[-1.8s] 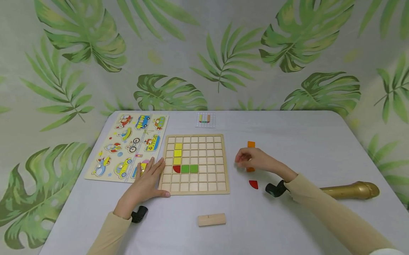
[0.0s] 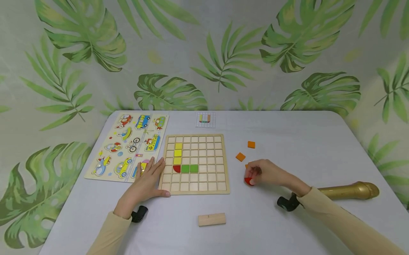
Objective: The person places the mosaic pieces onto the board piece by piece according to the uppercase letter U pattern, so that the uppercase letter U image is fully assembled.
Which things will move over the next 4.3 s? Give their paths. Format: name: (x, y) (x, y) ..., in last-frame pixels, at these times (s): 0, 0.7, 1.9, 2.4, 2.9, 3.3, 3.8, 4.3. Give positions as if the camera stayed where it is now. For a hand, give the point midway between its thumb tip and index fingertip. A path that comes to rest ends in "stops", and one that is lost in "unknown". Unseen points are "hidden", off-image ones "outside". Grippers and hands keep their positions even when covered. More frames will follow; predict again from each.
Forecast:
red quarter-circle mosaic piece: (249, 181) (226, 166) (202, 169) stops
right hand: (251, 180) (228, 164) (203, 166) (210, 161) (238, 159) (253, 158) (254, 162) (251, 166)

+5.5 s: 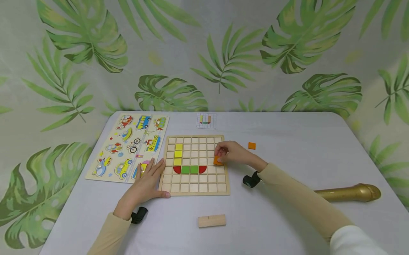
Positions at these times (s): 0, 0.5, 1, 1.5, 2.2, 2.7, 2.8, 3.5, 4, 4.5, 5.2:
orange square mosaic piece: (218, 161) (203, 161) stops
orange square mosaic piece: (241, 158) (241, 158) (241, 158) (241, 158) (241, 158) (241, 158) (241, 158) (241, 159) (220, 153) (204, 153) (203, 154)
right hand: (219, 158) (205, 158) (205, 159) (219, 152) (247, 149) (244, 155) (243, 156) (242, 158) (221, 151) (206, 150) (206, 150)

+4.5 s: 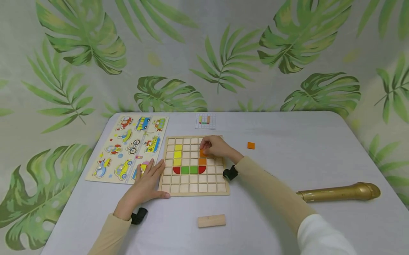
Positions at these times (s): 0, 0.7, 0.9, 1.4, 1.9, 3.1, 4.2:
right hand: (205, 151) (205, 151) (211, 147) (240, 141) (255, 141) (245, 143) unknown

